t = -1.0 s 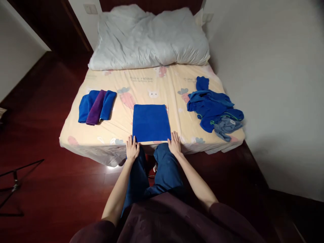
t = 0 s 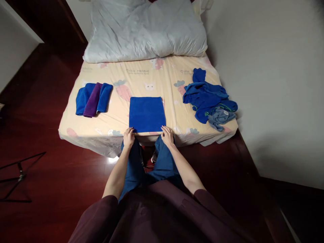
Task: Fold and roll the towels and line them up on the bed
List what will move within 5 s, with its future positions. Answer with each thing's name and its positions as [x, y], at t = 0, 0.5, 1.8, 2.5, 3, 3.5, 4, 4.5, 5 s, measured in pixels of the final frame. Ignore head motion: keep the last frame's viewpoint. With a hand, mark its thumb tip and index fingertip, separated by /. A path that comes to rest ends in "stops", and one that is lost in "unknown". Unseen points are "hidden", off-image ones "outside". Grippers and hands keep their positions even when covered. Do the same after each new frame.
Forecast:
left hand: [132, 134]/[135, 129] [132, 131]/[135, 128] [129, 130]/[130, 128] [128, 128]/[130, 127] [129, 127]/[130, 127] [129, 127]/[128, 124] [135, 134]/[136, 125] [131, 130]/[134, 124] [128, 134]/[132, 128]
right hand: [164, 132]/[160, 127] [166, 130]/[162, 125] [165, 128]/[164, 127] [166, 124]/[165, 125] [166, 123]/[165, 123] [168, 123]/[167, 122] [161, 131]/[158, 124] [167, 129]/[163, 122] [168, 132]/[163, 126]

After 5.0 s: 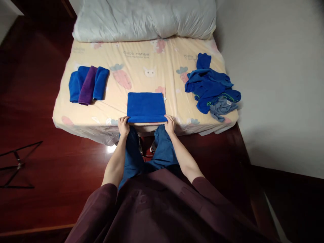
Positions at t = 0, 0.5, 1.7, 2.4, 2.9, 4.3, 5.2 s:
left hand: [127, 123]/[131, 117] [126, 119]/[126, 116] [126, 118]/[128, 118] [133, 121]/[132, 115] [130, 121]/[131, 112] [128, 116]/[127, 113] [138, 121]/[136, 112]
right hand: [168, 122]/[163, 116] [166, 117]/[166, 115] [167, 119]/[166, 119] [162, 120]/[161, 115] [165, 120]/[162, 113] [166, 115]/[167, 112] [170, 114]/[169, 112]

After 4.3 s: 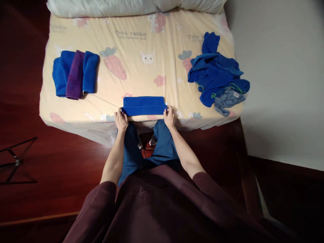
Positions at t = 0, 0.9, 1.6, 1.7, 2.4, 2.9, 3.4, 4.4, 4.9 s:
left hand: [124, 112]/[123, 108] [135, 117]/[133, 107] [127, 121]/[133, 112] [127, 121]/[132, 111] [125, 119]/[129, 109] [124, 112]/[124, 109] [123, 112]/[123, 109] [131, 118]/[125, 108] [136, 114]/[134, 117]
right hand: [166, 109]/[167, 106] [170, 109]/[169, 105] [167, 112]/[165, 108] [160, 115]/[158, 109] [166, 114]/[163, 106] [165, 109]/[165, 110] [166, 108]/[167, 107] [160, 110]/[160, 104] [158, 112]/[153, 106]

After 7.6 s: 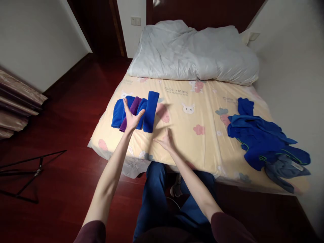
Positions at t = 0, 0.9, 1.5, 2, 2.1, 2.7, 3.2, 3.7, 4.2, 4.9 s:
gray-blue towel: [285, 169] [285, 169] [285, 169] [285, 169] [289, 165] [241, 210] [228, 228] [196, 219] [169, 242] outside
left hand: [144, 109]/[125, 97] [161, 120]/[160, 112] [185, 222]/[189, 217] [193, 223]/[191, 217] [194, 223]/[193, 218] [220, 235]/[213, 210] outside/[186, 238] outside outside outside
right hand: [156, 139]/[168, 128] [180, 149]/[183, 142] [207, 159]/[205, 154] [287, 191]/[281, 182] [290, 189]/[282, 180] [239, 232]/[228, 226] outside [195, 230]/[188, 228] outside/[221, 237] outside

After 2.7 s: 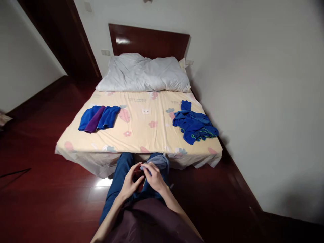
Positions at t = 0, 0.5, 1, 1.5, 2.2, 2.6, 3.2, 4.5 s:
gray-blue towel: [158, 161] [143, 169] [131, 174] [108, 190] [128, 187] [133, 166] [134, 143] [143, 122]
left hand: [141, 176]/[141, 164] [111, 180]/[113, 175] [92, 187]/[90, 189] [33, 195]/[14, 206] [42, 199]/[41, 192] [47, 155]/[52, 149] [58, 139]/[60, 139] [100, 127]/[102, 128]
right hand: [147, 167]/[142, 166] [112, 186]/[104, 179] [129, 180]/[124, 180] [155, 188]/[152, 185] [190, 180]/[190, 178] [198, 140]/[198, 143] [204, 143]/[204, 141] [185, 129]/[186, 129]

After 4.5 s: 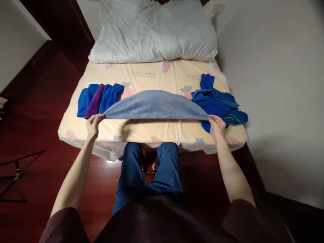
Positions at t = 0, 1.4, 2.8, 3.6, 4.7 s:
gray-blue towel: [154, 107] [156, 121] [155, 118] stops
left hand: [100, 116]/[102, 117] [122, 107]/[123, 106] [127, 108]/[124, 103] [124, 128]/[122, 121] [129, 109]/[123, 103]
right hand: [209, 117]/[210, 116] [187, 109]/[186, 107] [186, 109]/[189, 104] [192, 130]/[195, 123] [189, 111]/[192, 106]

